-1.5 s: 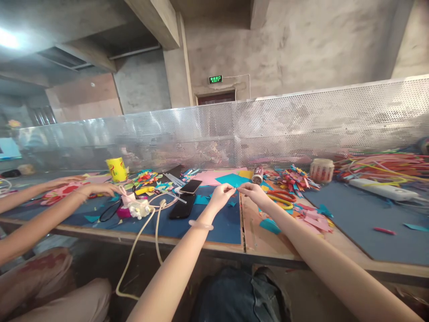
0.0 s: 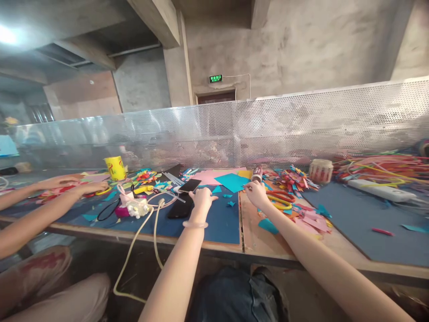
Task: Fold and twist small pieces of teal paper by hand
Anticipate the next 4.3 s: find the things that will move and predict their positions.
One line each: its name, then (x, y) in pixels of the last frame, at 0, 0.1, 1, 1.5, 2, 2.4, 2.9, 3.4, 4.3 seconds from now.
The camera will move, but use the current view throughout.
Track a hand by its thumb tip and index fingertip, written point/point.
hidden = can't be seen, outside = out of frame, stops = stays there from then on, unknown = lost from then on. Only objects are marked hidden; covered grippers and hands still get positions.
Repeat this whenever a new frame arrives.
small teal paper square: (217, 190) (217, 190) (234, 191) (231, 189) (230, 189) (234, 185) stops
right hand: (247, 187)/(243, 189) (246, 187)/(243, 190) (237, 191)/(237, 180) (237, 190)/(231, 186) (235, 190)/(229, 187) (241, 183)/(238, 179) (241, 189)/(237, 184) (242, 185)/(238, 186) (239, 188)/(236, 189)

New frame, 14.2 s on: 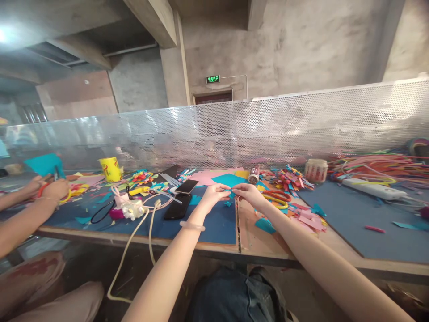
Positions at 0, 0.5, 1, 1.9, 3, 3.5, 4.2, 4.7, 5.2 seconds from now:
small teal paper square: (232, 193) (232, 192) (231, 192) (230, 192) (232, 195) (233, 191) (229, 186) stops
left hand: (231, 193)/(230, 189) (231, 194)/(230, 189) (231, 195)/(230, 189) (232, 196)/(231, 189) (231, 192)/(231, 194) (232, 193)/(231, 192) (228, 190)/(226, 182) (228, 190)/(228, 184) (229, 191)/(226, 179)

